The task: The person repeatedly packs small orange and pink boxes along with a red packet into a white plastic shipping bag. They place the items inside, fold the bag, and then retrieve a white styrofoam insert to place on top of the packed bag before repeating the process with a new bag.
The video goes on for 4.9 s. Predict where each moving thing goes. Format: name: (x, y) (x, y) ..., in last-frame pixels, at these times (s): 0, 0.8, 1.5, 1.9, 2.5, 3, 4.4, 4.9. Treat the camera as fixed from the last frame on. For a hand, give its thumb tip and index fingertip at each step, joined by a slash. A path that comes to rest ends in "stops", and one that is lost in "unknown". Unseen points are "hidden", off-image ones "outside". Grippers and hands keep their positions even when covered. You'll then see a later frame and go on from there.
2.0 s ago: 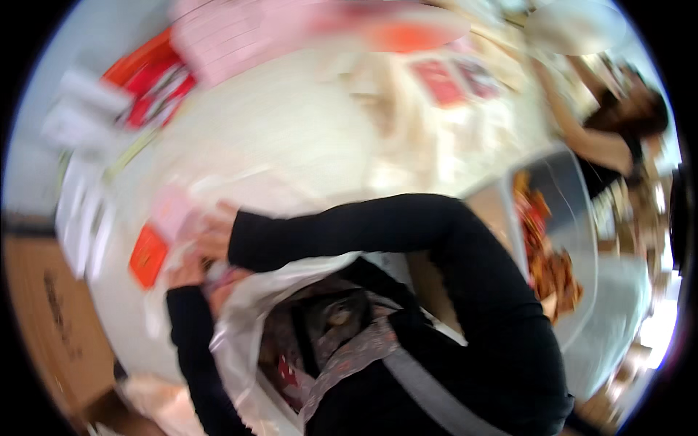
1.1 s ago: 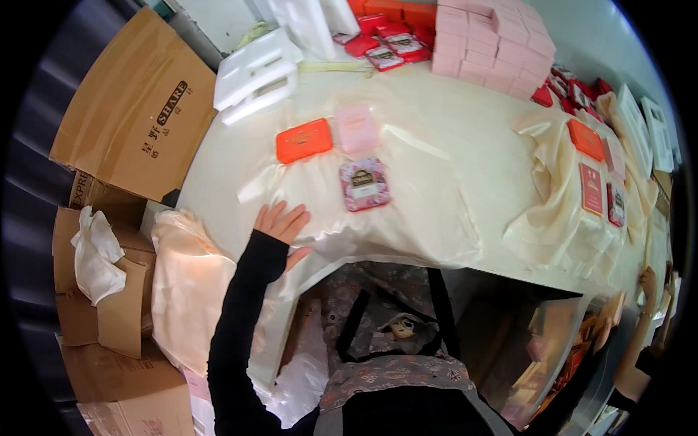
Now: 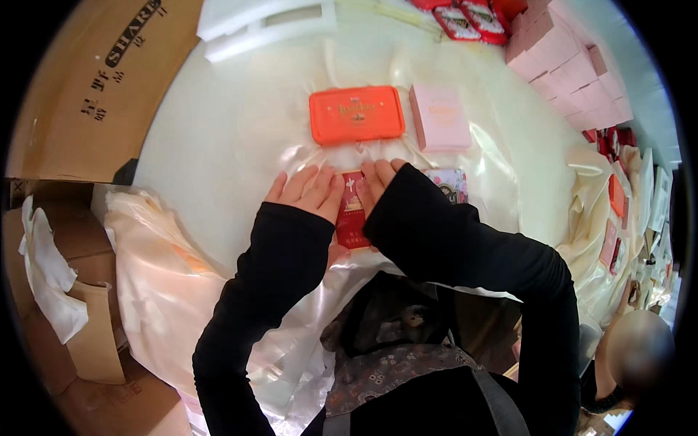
orange tin: (357, 114) (357, 114) (357, 114) (357, 114) (446, 136) (635, 191) stops
small pink box: (441, 117) (441, 117) (441, 117) (441, 117) (509, 142) (641, 210) hidden hidden
floral tea packet: (445, 187) (445, 187) (445, 187) (445, 187) (524, 221) (633, 259) (640, 271) (640, 271)
flat red box with gold print: (351, 209) (355, 208) (362, 208) (362, 208) (439, 225) (611, 233) (626, 243) (626, 243)
cream satin cloth: (387, 163) (387, 163) (387, 163) (387, 163) (432, 195) (608, 209) (596, 236) (596, 236)
white foam tray: (256, 9) (256, 9) (256, 9) (256, 9) (256, 9) (256, 9) outside (391, 230)
left hand: (336, 248)/(337, 182) (336, 249)/(340, 187) (374, 86)/(369, 69) (377, 144)/(375, 106) (384, 187)/(400, 191) (599, 203)/(595, 189) (248, 184)/(235, 167) (329, 205)/(343, 143)
right hand: (385, 239)/(374, 190) (384, 239)/(373, 192) (394, 84)/(407, 56) (396, 149)/(414, 108) (512, 179)/(506, 170) (633, 249)/(633, 239) (306, 47)/(292, 37) (436, 161)/(440, 118)

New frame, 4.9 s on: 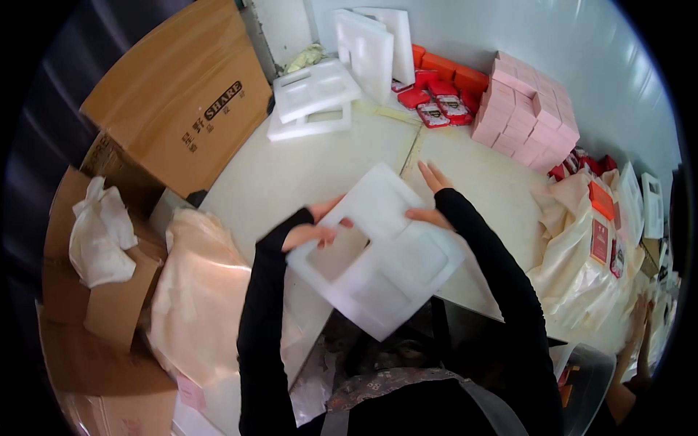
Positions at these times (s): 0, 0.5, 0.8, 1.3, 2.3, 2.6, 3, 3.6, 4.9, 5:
white foam tray: (376, 251) (394, 205) stops
cream satin cloth: (202, 294) (202, 294) (212, 303) (206, 306) (198, 302) (200, 306) (199, 307) (202, 305) (151, 166) (179, 124)
left hand: (336, 231)/(348, 197) (266, 353)/(259, 345) (260, 362)/(256, 359) (230, 342)/(225, 340) (197, 307)/(184, 319) (208, 320)/(199, 321) (238, 352)/(232, 349) (245, 350)/(233, 347) (69, 159)/(69, 155) (85, 104)/(87, 100)
right hand: (406, 206)/(410, 180) (400, 202)/(410, 182) (299, 343)/(296, 336) (264, 300)/(266, 298) (221, 326)/(233, 306) (256, 315)/(259, 309) (274, 347)/(278, 327) (291, 331)/(290, 324) outside/(284, 6) outside

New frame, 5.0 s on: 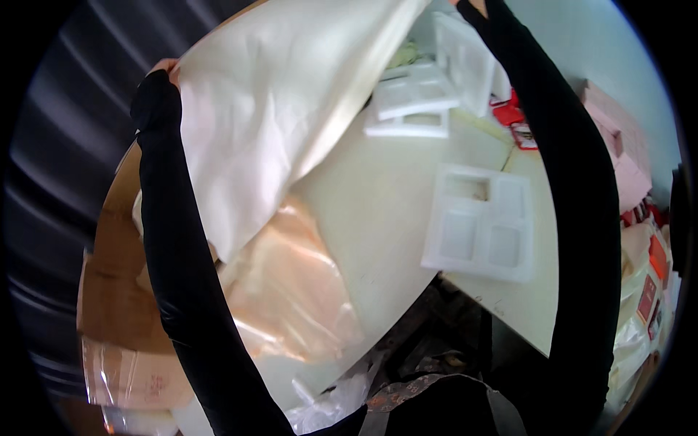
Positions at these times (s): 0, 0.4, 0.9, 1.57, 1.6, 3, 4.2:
cream satin cloth: (278, 104) (458, 68) (474, 195) (471, 250) stops
orange tin: hidden hidden (562, 105) (562, 105) (562, 105) (544, 94) (471, 169)
left hand: (172, 69)/(174, 65) (270, 57)/(279, 43) (361, 252)/(381, 242) (413, 201)/(407, 173) (413, 191)/(409, 167) (440, 207)/(446, 177) (436, 223)/(430, 189)
right hand: outside (633, 79)/(621, 77) (594, 284)/(588, 291) (532, 205)/(532, 184) (527, 196)/(528, 179) (529, 96)/(547, 84) (473, 211)/(458, 175)

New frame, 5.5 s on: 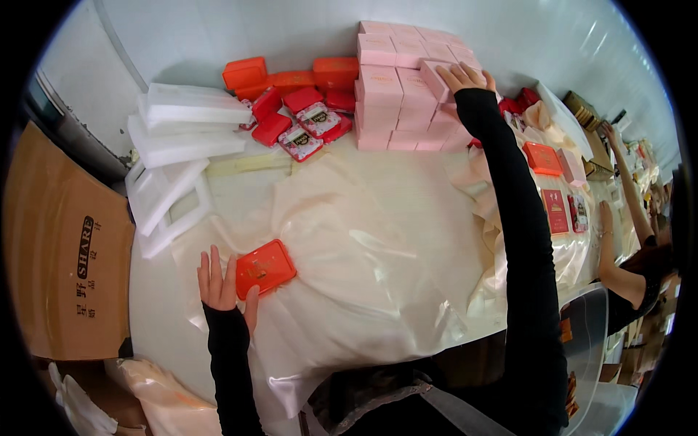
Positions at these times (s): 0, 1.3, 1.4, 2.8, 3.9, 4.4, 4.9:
small pink box: (444, 80) (316, 247) stops
floral tea packet: (320, 120) (320, 120) (320, 120) (327, 232) (347, 307) stops
left hand: (251, 288)/(231, 257) (311, 282)/(295, 253) (310, 281)/(292, 249) (301, 311)/(284, 274) (344, 335)/(320, 298) (321, 290)/(328, 259) (306, 314)/(299, 286)
right hand: (446, 104)/(446, 72) (344, 267)/(310, 234) (344, 268)/(309, 236) (321, 236)/(300, 205) (369, 324)/(329, 304) (459, 353)/(454, 337) (547, 326)/(553, 319)

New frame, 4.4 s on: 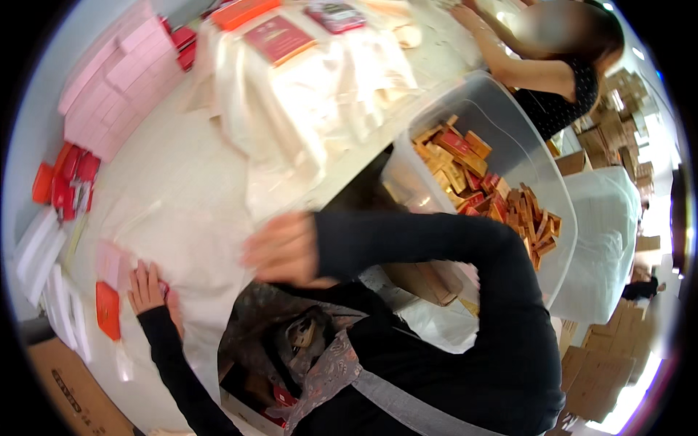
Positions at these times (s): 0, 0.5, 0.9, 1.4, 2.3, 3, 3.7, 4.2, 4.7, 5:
cream satin cloth: (169, 272) (169, 272) (169, 272) (169, 272) (169, 272) (169, 272) (152, 288) (276, 10) (246, 59) (246, 59)
orange tin: (107, 310) (107, 310) (107, 310) (107, 310) (107, 310) (101, 298) (94, 284) outside outside outside
small pink box: (112, 263) (112, 263) (112, 263) (112, 263) (112, 263) (110, 238) (110, 213) outside hidden hidden
floral tea packet: (161, 289) (161, 289) (161, 289) (161, 289) (161, 289) (161, 289) (157, 250) outside outside outside
flat red box with gold print: hidden (453, 145) (381, 187) (166, 319) (170, 327) (165, 326) (150, 323) (267, 11) (257, 10) (257, 10)
left hand: (161, 289)/(144, 262) (154, 320)/(130, 303) (175, 367)/(157, 356) (189, 365)/(148, 349) (154, 347)/(133, 327) (114, 284)/(100, 277) (123, 343)/(132, 319) (231, 19)/(229, 15) (132, 293)/(115, 288) (189, 412)/(180, 413)
right hand: (305, 263)/(279, 251) (462, 153)/(464, 143) (453, 119)/(445, 106) (153, 317)/(132, 329) (154, 328)/(129, 313) (112, 277)/(93, 251) (168, 205)/(159, 185) outside (355, 11)/outside (111, 240)/(85, 236)

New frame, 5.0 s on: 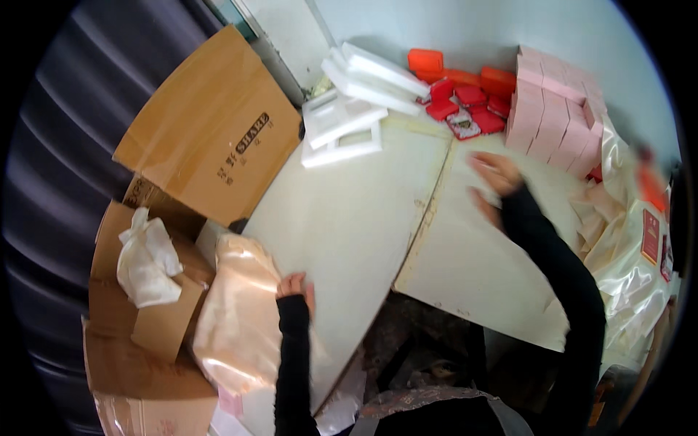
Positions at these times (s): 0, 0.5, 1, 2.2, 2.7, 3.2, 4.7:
white foam tray: (340, 118) (330, 106) (386, 213) (398, 239) (398, 239) (398, 239) hidden
cream satin cloth: (240, 316) (240, 316) (240, 316) (260, 317) (242, 239) (287, 131) (411, 251)
left hand: (306, 288)/(300, 278) (312, 291)/(309, 283) (330, 298)/(316, 260) (308, 378)/(298, 369) (181, 340)/(178, 328) (168, 171)/(170, 147) (342, 217)/(334, 193)
right hand: (476, 191)/(473, 164) (352, 130)/(338, 123) (452, 229)/(447, 224) (328, 353)/(334, 349) (257, 176)/(258, 184) (479, 14)/(469, 24) (432, 195)/(438, 166)

